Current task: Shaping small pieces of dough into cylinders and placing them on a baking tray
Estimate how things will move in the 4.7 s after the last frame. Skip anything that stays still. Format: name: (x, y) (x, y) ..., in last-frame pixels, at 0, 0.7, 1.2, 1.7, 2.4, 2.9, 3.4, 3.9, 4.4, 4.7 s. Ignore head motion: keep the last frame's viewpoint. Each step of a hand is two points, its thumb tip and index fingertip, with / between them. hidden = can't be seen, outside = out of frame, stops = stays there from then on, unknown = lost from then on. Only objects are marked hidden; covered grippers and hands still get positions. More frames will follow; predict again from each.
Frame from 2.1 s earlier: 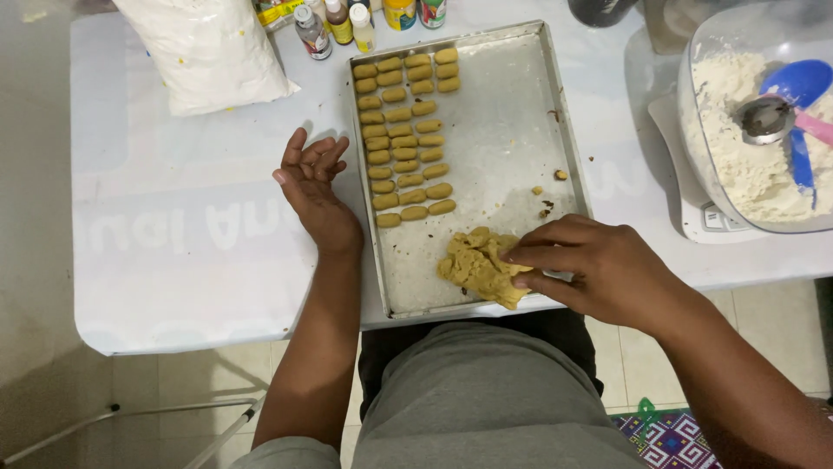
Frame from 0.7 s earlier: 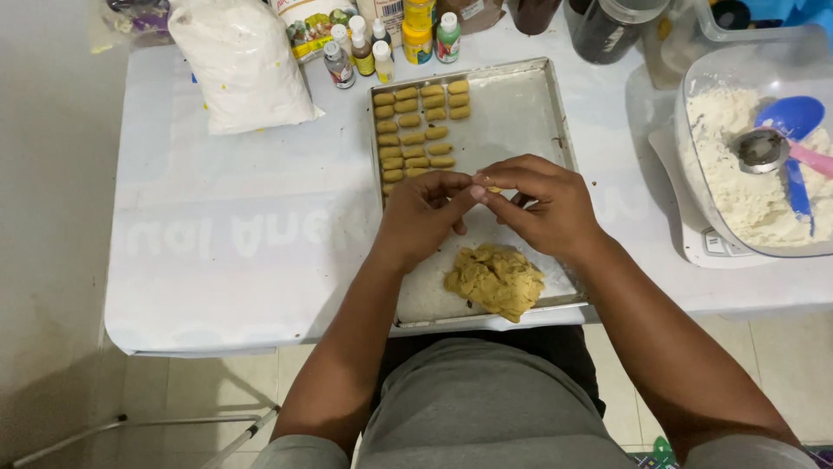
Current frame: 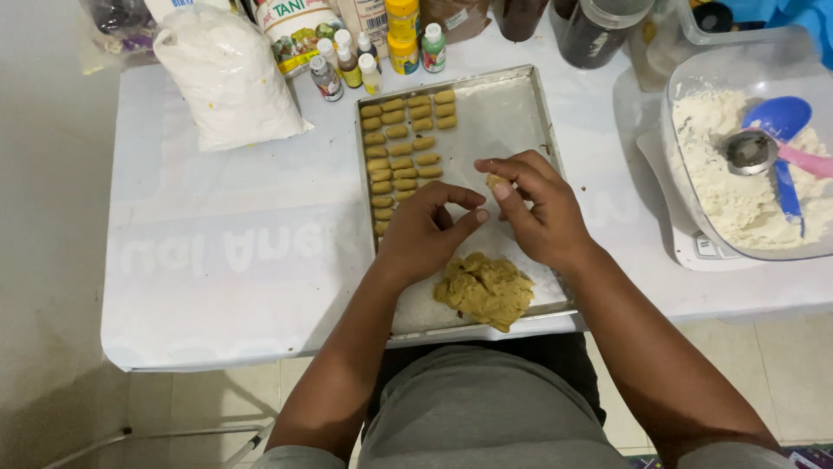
small yellow dough piece: (496, 181) (450, 195) (419, 204) (420, 203) (466, 192) (462, 195) (463, 197) (478, 199) (415, 228) hidden
tiny yellow dough scrap: hidden hidden (477, 220) (461, 207) hidden hidden hidden hidden hidden hidden
left hand: (482, 211)/(478, 201) (356, 156)/(417, 123) (416, 178)/(415, 140) (386, 175)/(417, 148) (459, 196)/(466, 175) (470, 197)/(476, 183) (460, 195)/(462, 184) (436, 187)/(460, 174) (332, 190)/(402, 139) (334, 191)/(402, 138)
right hand: (499, 181)/(482, 164) (434, 263)/(394, 209) (480, 194)/(469, 175) (459, 218)/(456, 192) (468, 202)/(466, 185) (478, 206)/(480, 204) (492, 190)/(496, 180) (468, 208)/(472, 181) (406, 275)/(406, 198) (418, 306)/(398, 225)

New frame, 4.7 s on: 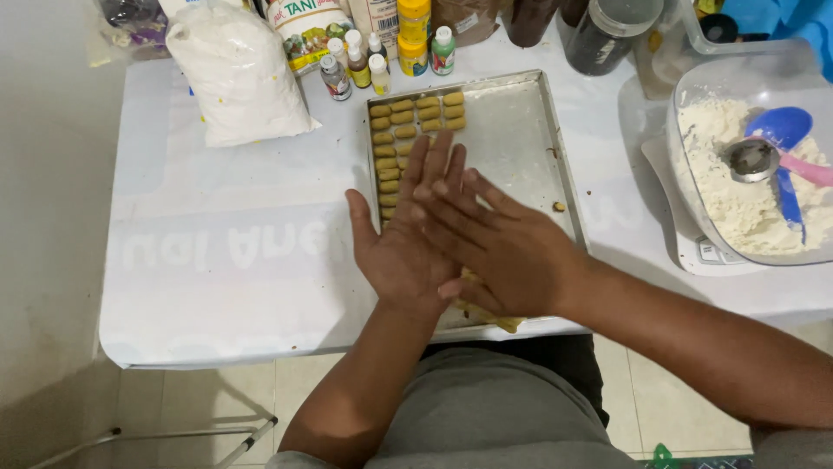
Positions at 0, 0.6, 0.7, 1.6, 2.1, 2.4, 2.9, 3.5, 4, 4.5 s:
small yellow dough piece: hidden hidden hidden (464, 263) (464, 261) (455, 260) (439, 259) (447, 230) (460, 145) (454, 141)
left hand: (351, 190)/(419, 138) (365, 194)/(436, 139) (366, 192)/(437, 140) (434, 191)/(500, 180) (432, 193)/(497, 185) (392, 198)/(464, 165) (370, 203)/(439, 158) (324, 227)/(385, 161) (300, 213)/(337, 173) (299, 213)/(339, 175)
right hand: (433, 307)/(415, 224) (458, 294)/(442, 216) (442, 352)/(414, 286) (473, 283)/(452, 241) (470, 277)/(455, 244) (450, 337)/(426, 271) (464, 278)/(453, 228) (464, 244)/(464, 221) (473, 150)/(472, 137) (468, 148)/(468, 133)

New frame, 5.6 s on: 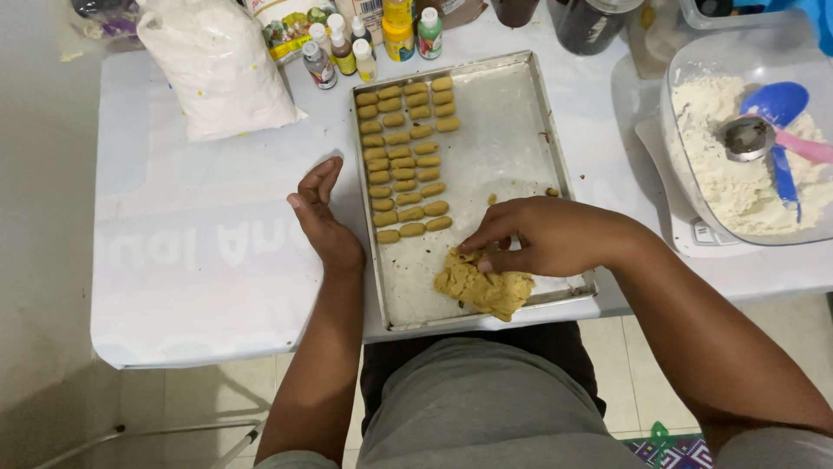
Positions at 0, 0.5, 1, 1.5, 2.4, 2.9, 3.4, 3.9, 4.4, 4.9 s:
left hand: (288, 201)/(330, 167) (283, 201)/(328, 166) (285, 201)/(329, 167) (285, 200)/(330, 168) (286, 197)/(332, 166) (284, 197)/(328, 168) (284, 197)/(328, 167) (353, 163)/(403, 136) (319, 173)/(370, 121) (339, 160)/(396, 116)
right hand: (485, 268)/(470, 255) (481, 251)/(470, 249) (473, 259)/(470, 253) (498, 239)/(488, 242) (504, 266)/(495, 260) (509, 276)/(495, 269) (510, 281)/(498, 267) (443, 224)/(437, 200) (428, 241)/(396, 199) (426, 262)/(397, 204)

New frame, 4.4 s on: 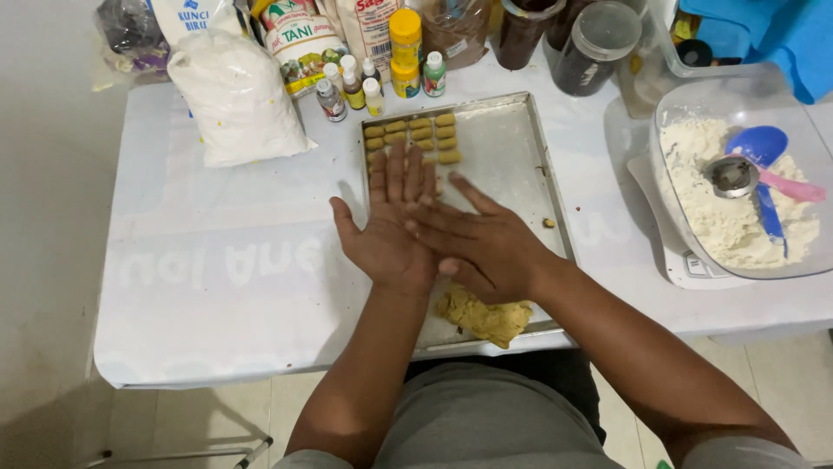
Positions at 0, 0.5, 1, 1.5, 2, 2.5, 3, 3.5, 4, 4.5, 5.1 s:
small yellow dough piece: hidden hidden hidden hidden hidden hidden hidden (444, 223) (475, 168) (450, 171) (453, 174)
left hand: (332, 198)/(381, 151) (351, 187)/(406, 147) (369, 190)/(427, 152) (346, 191)/(398, 150) (355, 192)/(417, 146) (348, 192)/(413, 145) (352, 197)/(413, 155) (380, 190)/(433, 155) (285, 176)/(300, 141) (301, 187)/(315, 171) (300, 189)/(317, 177)
right hand: (435, 265)/(405, 224) (432, 285)/(406, 229) (438, 280)/(409, 220) (450, 284)/(417, 236) (439, 257)/(419, 201) (426, 322)/(394, 253) (445, 277)/(417, 218) (448, 239)/(443, 212) (482, 179)/(474, 161) (456, 176)/(453, 168) (480, 177)/(469, 167)

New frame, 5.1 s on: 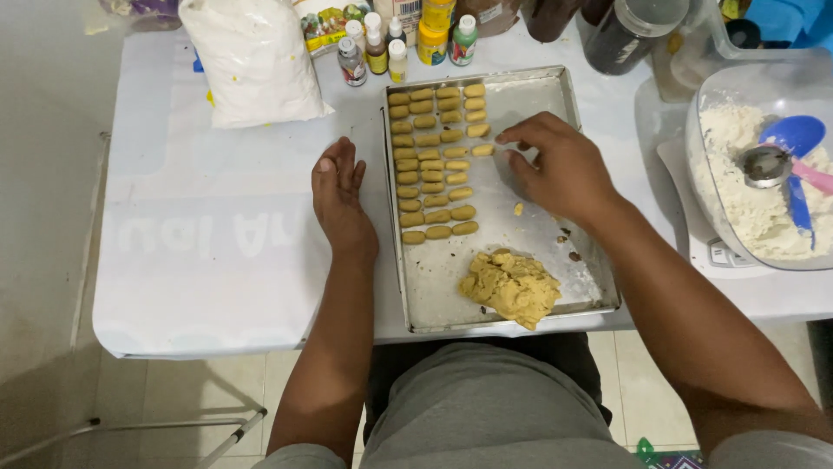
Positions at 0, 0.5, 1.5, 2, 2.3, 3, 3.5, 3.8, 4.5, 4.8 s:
small yellow dough piece: hidden hidden hidden hidden hidden hidden (510, 252) (521, 243) (546, 246) (546, 214)
right hand: (513, 154)/(502, 143) (500, 246)/(495, 245) (474, 266)/(485, 250) (474, 257)/(498, 265) (483, 258)/(489, 258) (491, 265)/(489, 259) (511, 263)/(501, 247) (523, 257)/(510, 244) (547, 260)/(536, 254) (545, 226)/(536, 215)

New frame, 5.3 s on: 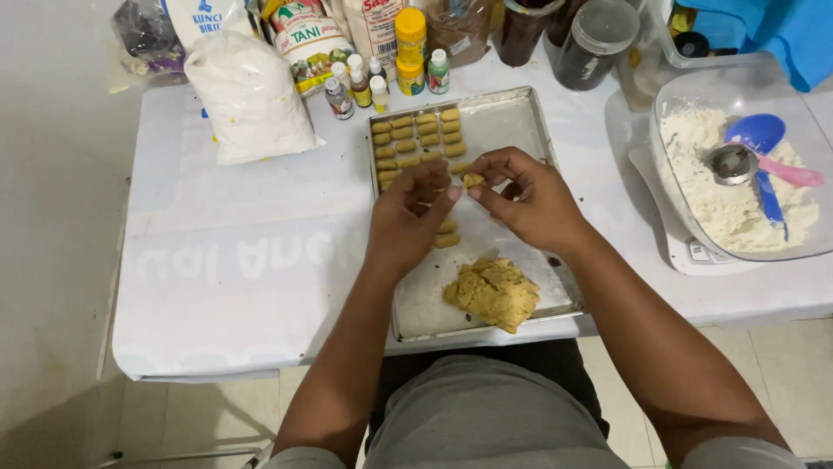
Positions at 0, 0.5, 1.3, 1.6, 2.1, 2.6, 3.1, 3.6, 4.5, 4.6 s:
small yellow dough piece: (472, 180) (469, 182) (475, 182) (474, 184) (489, 188) (488, 173) hidden hidden hidden (437, 217)
left hand: (457, 190)/(442, 166) (462, 185)/(458, 179) (463, 186)/(464, 189) (464, 185)/(462, 182) (461, 189)/(457, 189) (464, 200)/(476, 178) (396, 159)/(446, 141) (371, 170)/(418, 136) (366, 182)/(425, 146) (360, 191)/(423, 147)
right hand: (474, 199)/(476, 171) (476, 190)/(478, 163) (469, 189)/(472, 166) (469, 194)/(471, 168) (480, 190)/(479, 179) (484, 181)/(489, 158) (444, 228)/(419, 198) (455, 221)/(429, 187) (434, 286)/(408, 217) (443, 249)/(428, 189)

